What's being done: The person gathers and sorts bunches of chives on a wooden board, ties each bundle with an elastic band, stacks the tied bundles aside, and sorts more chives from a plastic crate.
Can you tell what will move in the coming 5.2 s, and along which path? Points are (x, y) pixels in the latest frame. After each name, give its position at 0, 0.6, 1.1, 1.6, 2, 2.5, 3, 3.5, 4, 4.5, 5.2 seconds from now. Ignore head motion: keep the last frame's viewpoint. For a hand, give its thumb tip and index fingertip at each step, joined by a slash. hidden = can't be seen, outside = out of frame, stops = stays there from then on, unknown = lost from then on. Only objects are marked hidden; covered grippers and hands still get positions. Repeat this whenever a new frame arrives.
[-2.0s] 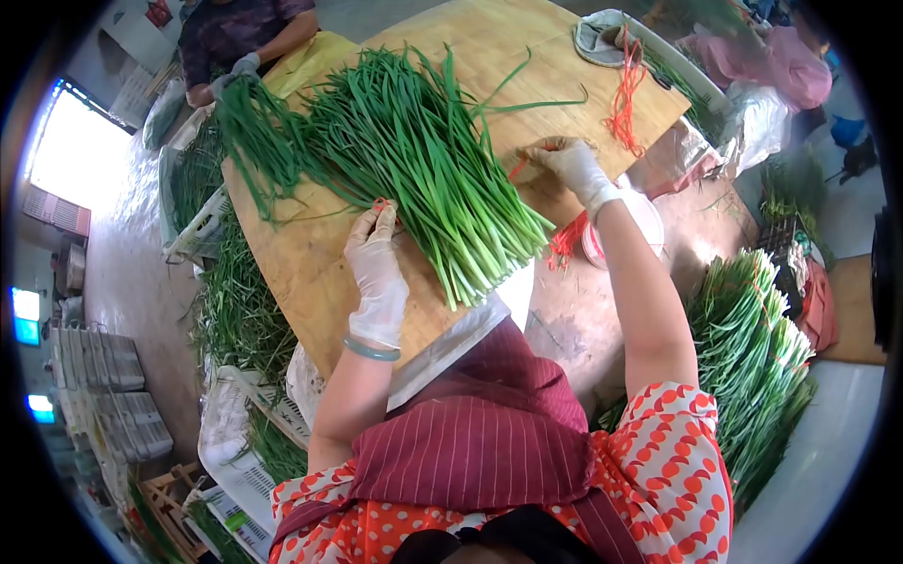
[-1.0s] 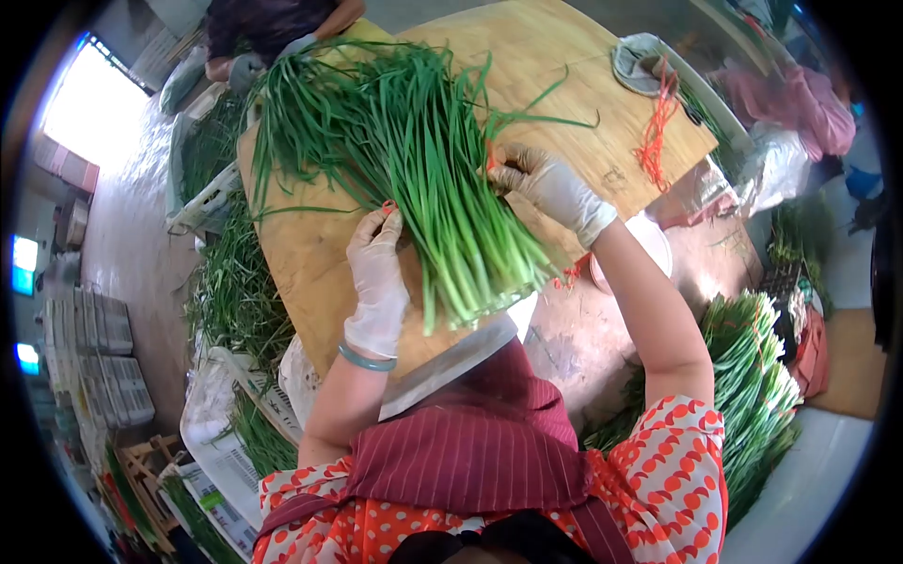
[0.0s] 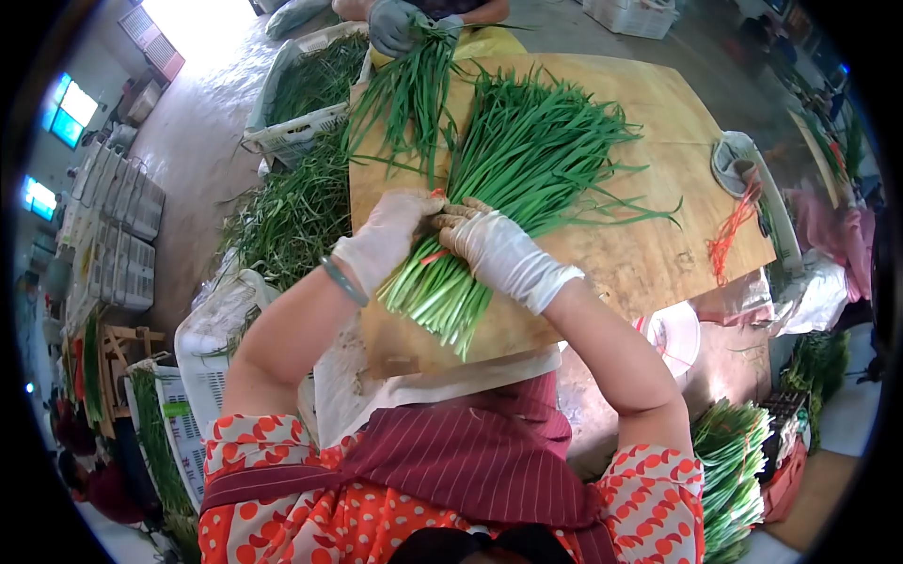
large bundle of green chives: (494, 197) (489, 194) (489, 196) (487, 195) (490, 194) (496, 190) (513, 212) (541, 217) (340, 182) (367, 240) (373, 226)
red tie band: (435, 254) (438, 202) (435, 206) (442, 209) (442, 199) (478, 213) (503, 236) (534, 247) (337, 184) (438, 236) (464, 235)
left hand: (442, 198)/(448, 201) (434, 210)/(430, 212) (429, 208)/(431, 214) (435, 214)/(433, 206) (439, 210)/(444, 203) (469, 220)/(465, 217) (481, 221)/(480, 203) (541, 261)/(566, 247) (321, 205)/(338, 193) (450, 283)/(465, 267) (460, 212)/(453, 197)
right hand: (460, 247)/(446, 242) (457, 215)/(447, 200) (455, 220)/(452, 216) (452, 219)/(450, 216) (456, 220)/(448, 207) (468, 226)/(479, 219) (513, 236)/(508, 236) (584, 245)/(569, 248) (360, 161)/(353, 171) (418, 202)/(424, 206) (461, 175)/(459, 188)

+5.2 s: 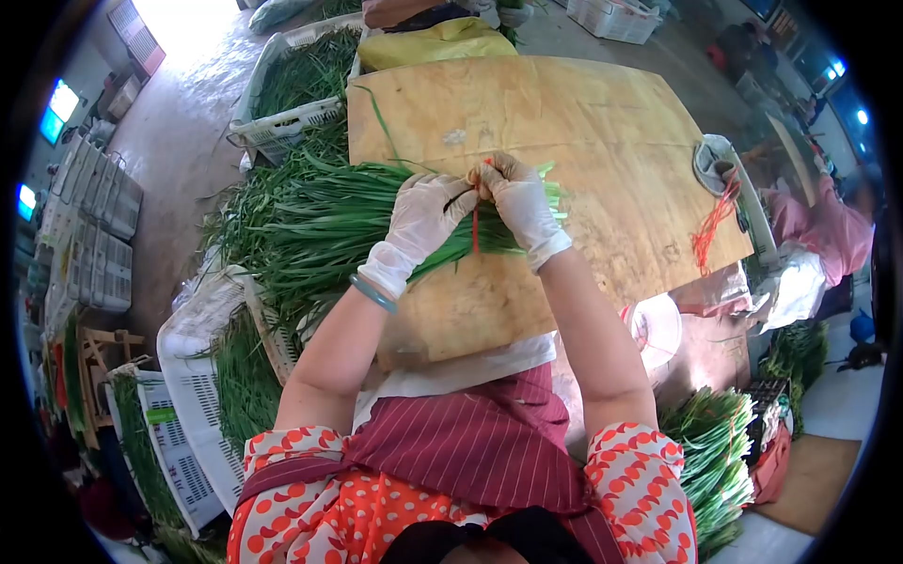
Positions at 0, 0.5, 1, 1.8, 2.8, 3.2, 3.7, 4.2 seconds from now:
large bundle of green chives: (388, 214) (398, 205) (418, 230) (384, 241) (400, 27) (481, 38) (407, 38) (403, 250)
red tie band: (476, 226) (470, 198) (490, 229) (488, 229) (491, 253) (530, 258) (523, 245) (512, 231)
left hand: (476, 203)/(467, 189) (477, 221)/(459, 154) (481, 249)/(477, 180) (480, 245)/(464, 179) (424, 117)/(393, 60) (437, 55)/(422, 31) (379, 74)/(367, 45) (191, 280)/(195, 255)
right hand: (478, 167)/(475, 180) (485, 182)/(481, 189) (504, 251)/(497, 270) (470, 143)/(473, 128) (465, 156)/(539, 5) (457, 123)/(495, 22) (414, 97)/(430, 21) (371, 279)/(351, 219)

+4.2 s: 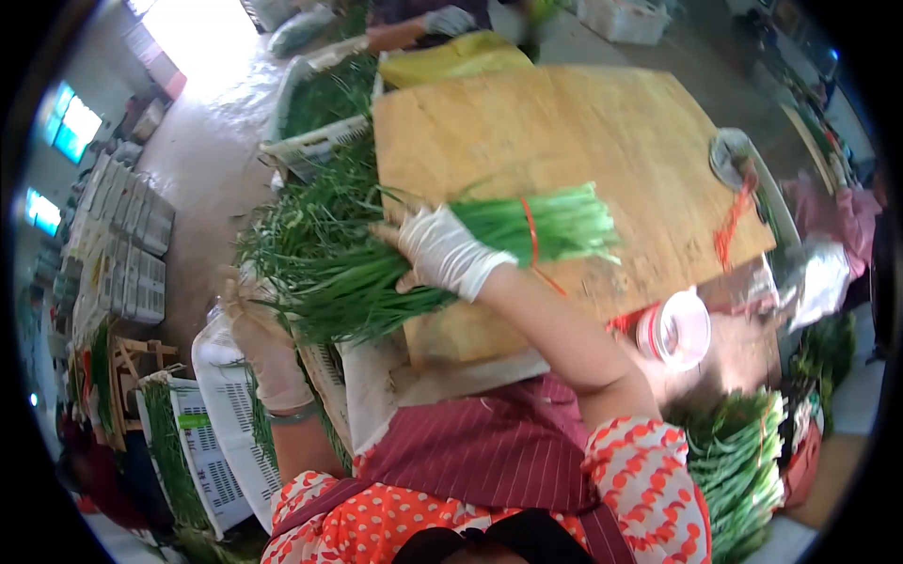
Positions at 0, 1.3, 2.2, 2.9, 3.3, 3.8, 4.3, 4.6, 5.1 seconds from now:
large bundle of green chives: (430, 254) (454, 222) (464, 230) (481, 233) (506, 237) (511, 280) (665, 300) (785, 454) (726, 538)
red tie band: (532, 233) (522, 200) (541, 219) (552, 219) (557, 218) (586, 280) (749, 353) (795, 480) (661, 538)
left hand: (230, 283)/(234, 262) (512, 233)/(507, 174) (516, 219)/(515, 182) (528, 232)/(530, 197) (541, 238)/(533, 189) (565, 259)/(565, 235) (596, 292)/(599, 240) (602, 300)/(603, 273) (590, 258)/(589, 240)
right hand: (401, 281)/(381, 227) (534, 230)/(526, 216) (553, 224)/(541, 242) (549, 219)/(543, 243) (610, 223)/(598, 206) (578, 273)/(559, 258) (732, 337)/(719, 307) (787, 479)/(792, 453) (671, 515)/(667, 507)

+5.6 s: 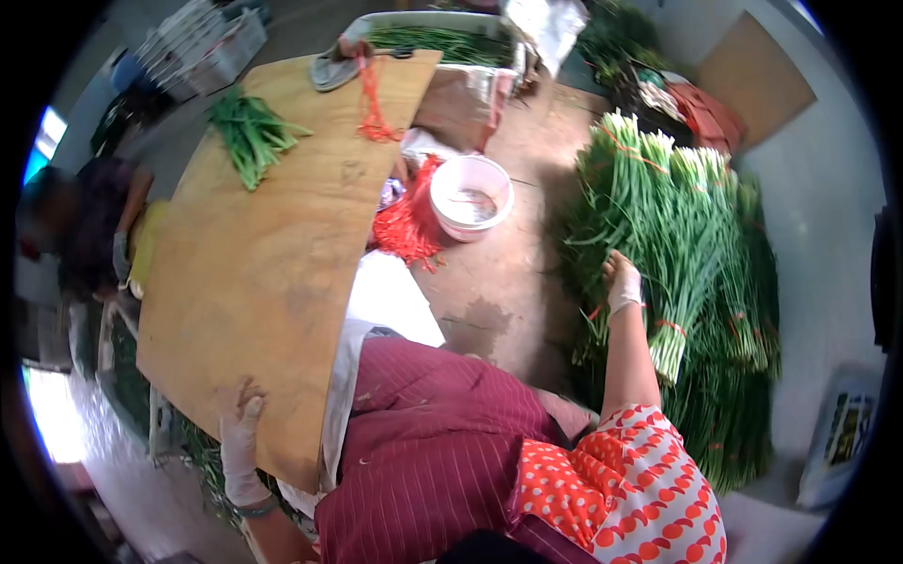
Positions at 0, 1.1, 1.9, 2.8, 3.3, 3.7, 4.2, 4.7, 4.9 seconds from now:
red tie band: hidden (343, 106) (292, 239) (292, 239) (292, 239) (292, 239) hidden hidden hidden
small bunch of trimmed chives: (254, 135) (254, 135) (247, 132) (244, 111) stops
left hand: (258, 399)/(251, 377) (252, 447)/(243, 432) (234, 418)/(217, 402) (242, 371)/(220, 353) (324, 518)/(291, 519) (364, 559)/outside outside outside outside
right hand: (615, 252)/(610, 251) (326, 139)/(325, 132) (239, 153)/(272, 100) (268, 301)/(238, 279) (287, 242)/(267, 211) (249, 449)/(220, 446) outside (312, 555)/(309, 553) (266, 540)/(248, 532)

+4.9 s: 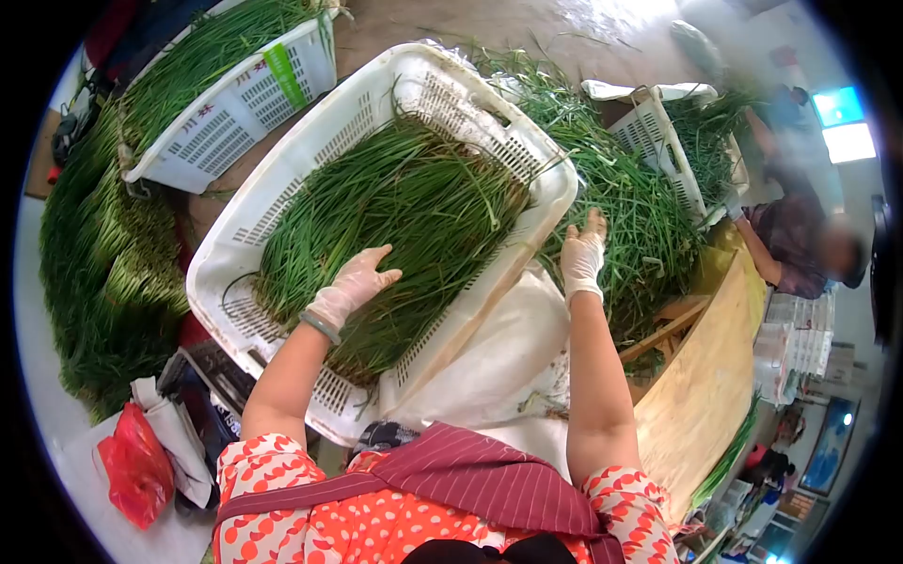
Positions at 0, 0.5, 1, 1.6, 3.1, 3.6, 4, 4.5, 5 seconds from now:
handful of untrimmed chives: hidden hidden hidden (317, 247) (317, 242) (303, 235) (304, 230) (310, 244) (319, 254)
left hand: (400, 275)/(386, 247) (353, 257)/(333, 233) (319, 329)/(309, 286) (301, 307)/(263, 259) (284, 300)/(264, 269) (288, 283)/(271, 264) (291, 277)/(273, 263) (303, 297)/(272, 274) (318, 298)/(317, 307)
right hand: (568, 226)/(589, 210) (524, 229)/(565, 200) (527, 230)/(565, 199) (526, 228)/(565, 198) (526, 226)/(563, 197) (529, 226)/(564, 198) (528, 226)/(566, 199) (529, 225)/(566, 198) (360, 286)/(375, 284)

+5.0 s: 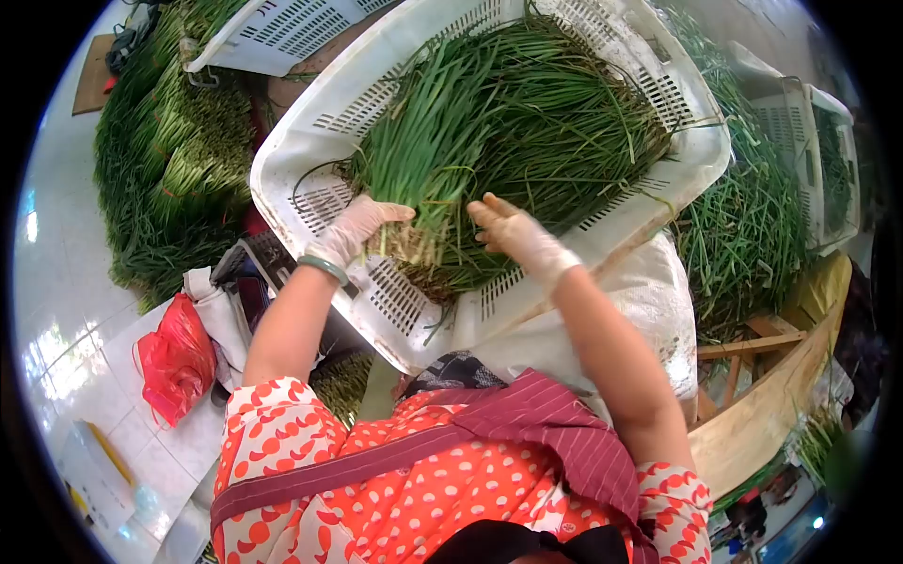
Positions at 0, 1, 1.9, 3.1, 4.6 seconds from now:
handful of untrimmed chives: (420, 155) (471, 166) (486, 162) (626, 147) (816, 467)
left hand: (411, 208)/(408, 218) (429, 232)/(433, 236) (459, 236)/(420, 199) (395, 206)/(381, 192) (776, 496)/(799, 422)
right hand: (469, 205)/(484, 202) (483, 220)/(476, 224) (475, 218)/(477, 212) (655, 255)/(621, 232) (765, 502)/(770, 469)

